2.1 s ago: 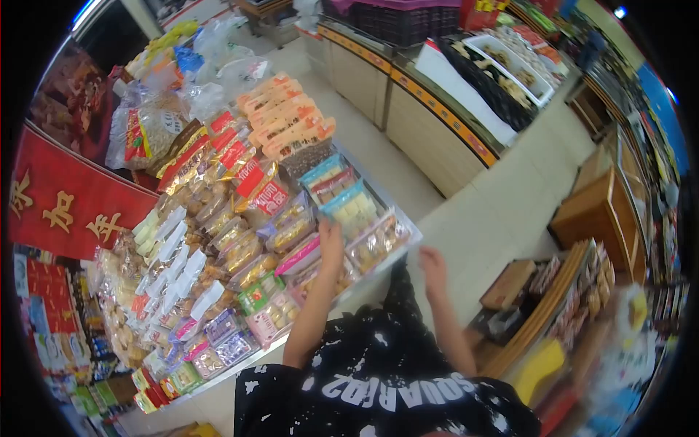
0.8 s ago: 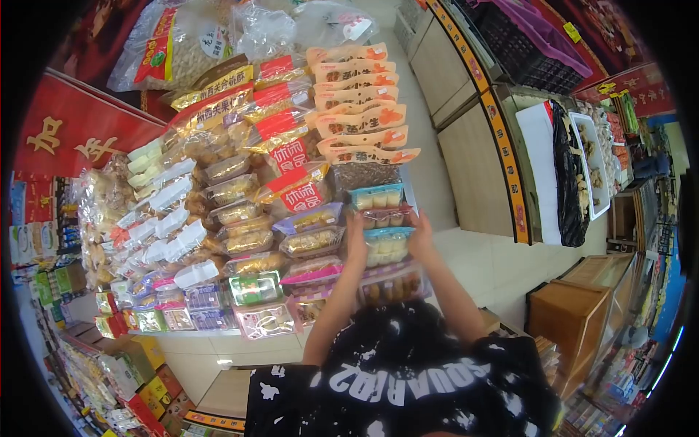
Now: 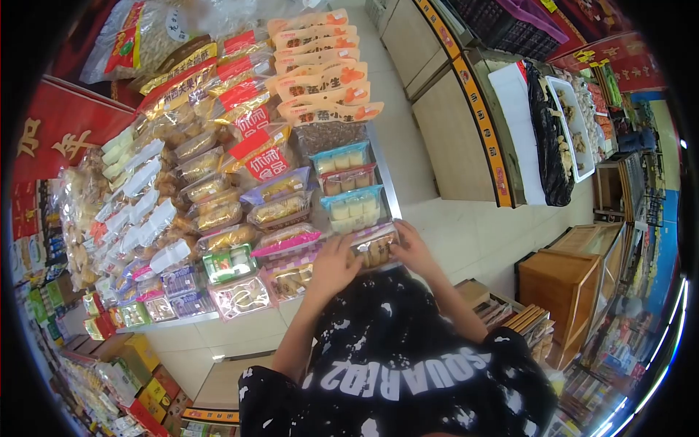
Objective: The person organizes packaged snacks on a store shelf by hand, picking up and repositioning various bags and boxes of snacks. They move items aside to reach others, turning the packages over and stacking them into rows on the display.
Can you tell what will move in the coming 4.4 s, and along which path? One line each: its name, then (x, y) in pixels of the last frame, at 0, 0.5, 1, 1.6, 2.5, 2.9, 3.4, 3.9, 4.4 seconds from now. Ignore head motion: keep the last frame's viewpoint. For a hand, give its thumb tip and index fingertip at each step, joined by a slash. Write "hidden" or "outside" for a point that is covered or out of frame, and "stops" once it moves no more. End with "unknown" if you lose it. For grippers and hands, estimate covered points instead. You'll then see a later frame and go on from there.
left hand: (359, 257)/(347, 236) (364, 252)/(355, 237) (262, 311)/(251, 306) (215, 313)/(210, 305) (203, 327)/(199, 316) (231, 369)/(228, 362) (183, 357)/(183, 349) (121, 330)/(120, 325) (127, 325)/(125, 321)
right hand: (393, 246)/(396, 224) (383, 245)/(385, 228) (337, 278)/(331, 260) (260, 312)/(260, 300) (268, 298)/(267, 282) (236, 351)/(230, 340) (184, 345)/(184, 339) (138, 325)/(139, 320) (132, 323)/(140, 316)

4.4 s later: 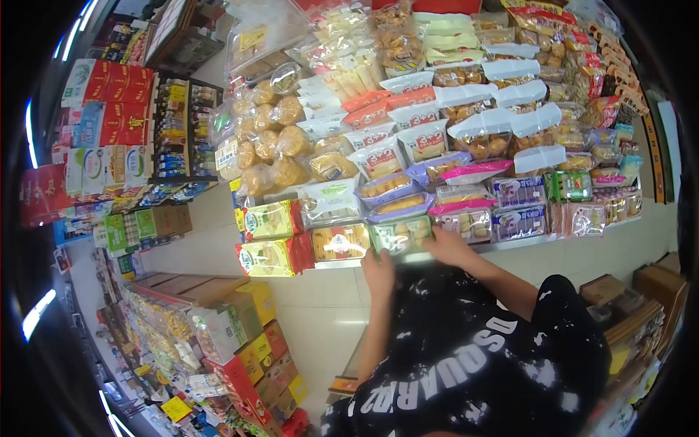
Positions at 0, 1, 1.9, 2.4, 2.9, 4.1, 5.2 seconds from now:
green pack of round pastries: (401, 236) (408, 231) (411, 233) (413, 232) (416, 231) (387, 254) (331, 196)
left hand: (384, 250)/(372, 246) (395, 247)/(380, 240) (396, 244)/(382, 240) (391, 239)/(385, 243) (408, 244)/(393, 231) (345, 282)/(335, 245) (306, 210)/(308, 197)
right hand: (424, 243)/(430, 235) (408, 243)/(425, 230) (429, 249)/(432, 231) (435, 247)/(433, 235) (439, 242)/(438, 236) (397, 246)/(398, 225) (335, 208)/(371, 178)

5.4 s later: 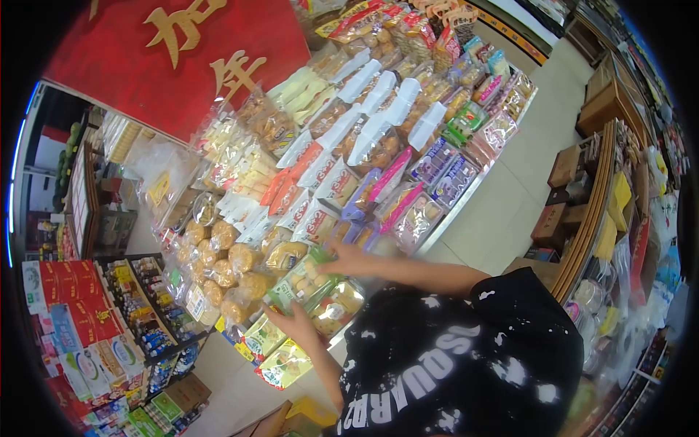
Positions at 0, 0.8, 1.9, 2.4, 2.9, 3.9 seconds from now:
pink and white pack of round pastries: (417, 222) (415, 223) (421, 237) (422, 214) (309, 156) (316, 165)
lavender-edged cake packet: (365, 238) (365, 238) (365, 238) (365, 238) (365, 238) (366, 223)
left hand: (293, 304)/(269, 301) (407, 231)/(402, 229) (414, 248)/(410, 244) (411, 224)/(403, 211) (298, 168)/(286, 169) (372, 245)/(347, 229)
right hand: (321, 272)/(327, 236) (439, 217)/(443, 203) (440, 216)/(442, 212) (435, 200)/(434, 187) (337, 137)/(347, 126) (397, 199)/(405, 200)

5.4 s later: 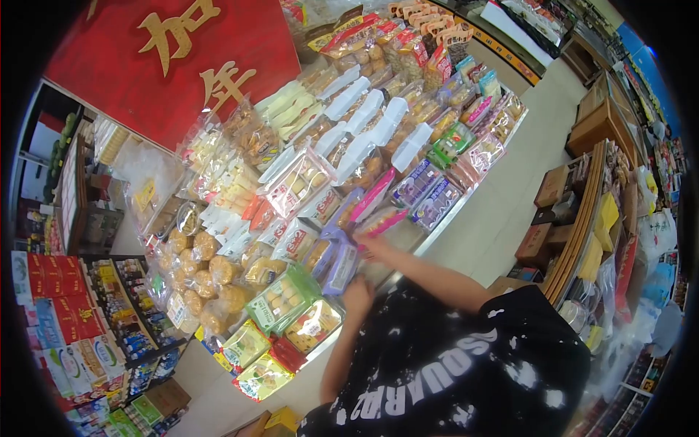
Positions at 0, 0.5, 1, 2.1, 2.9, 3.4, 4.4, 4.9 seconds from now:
left hand: (371, 283)/(366, 275) (365, 270)/(345, 265) (330, 257)/(336, 250) (417, 194)/(409, 198) (409, 190)/(414, 188) (406, 191)/(417, 188) (415, 190)/(417, 187) (409, 194)/(405, 197)
right hand: (354, 238)/(355, 241) (382, 228)/(383, 234) (377, 223)/(382, 219) (439, 180)/(442, 165) (428, 175)/(431, 167) (426, 177)/(425, 178) (438, 172)/(435, 172) (435, 171)/(432, 171)

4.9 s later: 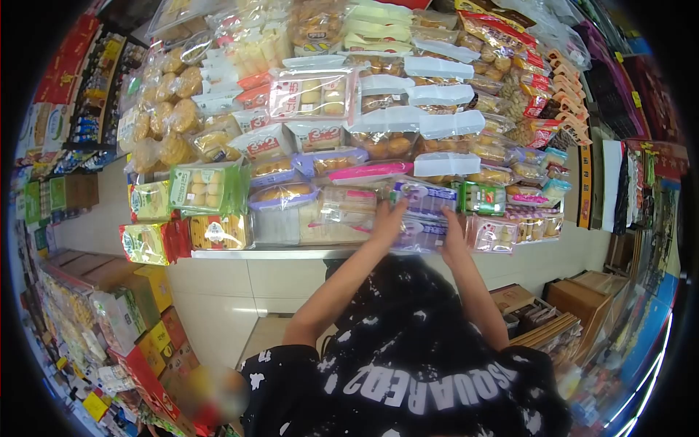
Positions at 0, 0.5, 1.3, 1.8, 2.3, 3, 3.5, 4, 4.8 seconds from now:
purple snack box: (424, 198) (415, 194) (428, 206) (447, 89) (422, 62) (415, 45) stops
purple snack box: (419, 233) (408, 227) (417, 244) (438, 134) (421, 98) (417, 110) (417, 110) (417, 110) (425, 101)
pink-edged cake packet: (347, 205) (347, 205) (347, 205) (347, 205) (356, 202) (371, 197) (392, 215) stops
left hand: (403, 200)/(397, 197) (396, 195)/(389, 193) (408, 210)/(407, 203) (436, 88)/(433, 91) (400, 56)/(397, 64) (324, 209)/(314, 203) (405, 179)/(404, 142) (382, 165)/(367, 153) (397, 103)/(381, 93)
right hand: (445, 209)/(442, 204) (438, 203)/(425, 204) (466, 215)/(443, 214) (508, 103)/(475, 105) (468, 62)/(456, 72) (424, 190)/(401, 188) (401, 207)/(398, 202) (434, 167)/(449, 153) (458, 108)/(464, 109)

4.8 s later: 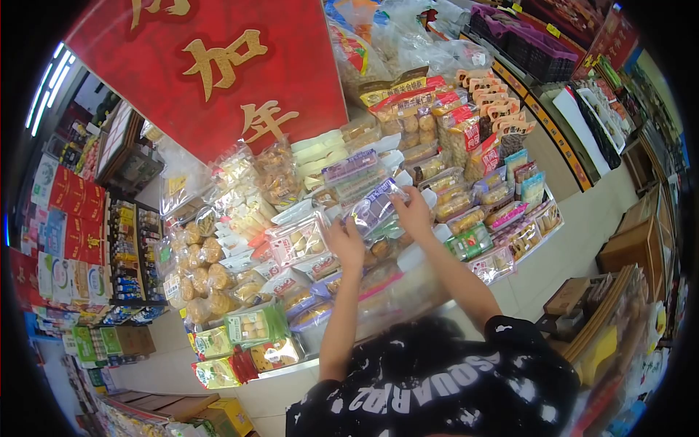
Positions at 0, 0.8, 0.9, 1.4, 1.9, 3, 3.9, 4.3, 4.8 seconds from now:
purple snack box: (375, 205) (365, 190) (364, 190) (368, 196) stops
pink-edged cake packet: (382, 300) (382, 300) (382, 300) (382, 300) (367, 307) (363, 303) (356, 297) stops
left hand: (352, 223)/(341, 220) (361, 219)/(339, 212) (366, 220)/(338, 207) (354, 227)/(333, 206) (347, 328)/(340, 326) (312, 327)/(322, 327) (306, 315)/(308, 310) (313, 329)/(316, 326) (329, 323)/(332, 319)
right hand: (394, 201)/(402, 195) (385, 173)/(395, 169) (387, 176)/(395, 176) (394, 188)/(405, 182) (388, 307)/(395, 303) (383, 306)/(383, 290) (369, 284)/(375, 286) (377, 291)/(379, 292) (367, 296)/(366, 297)

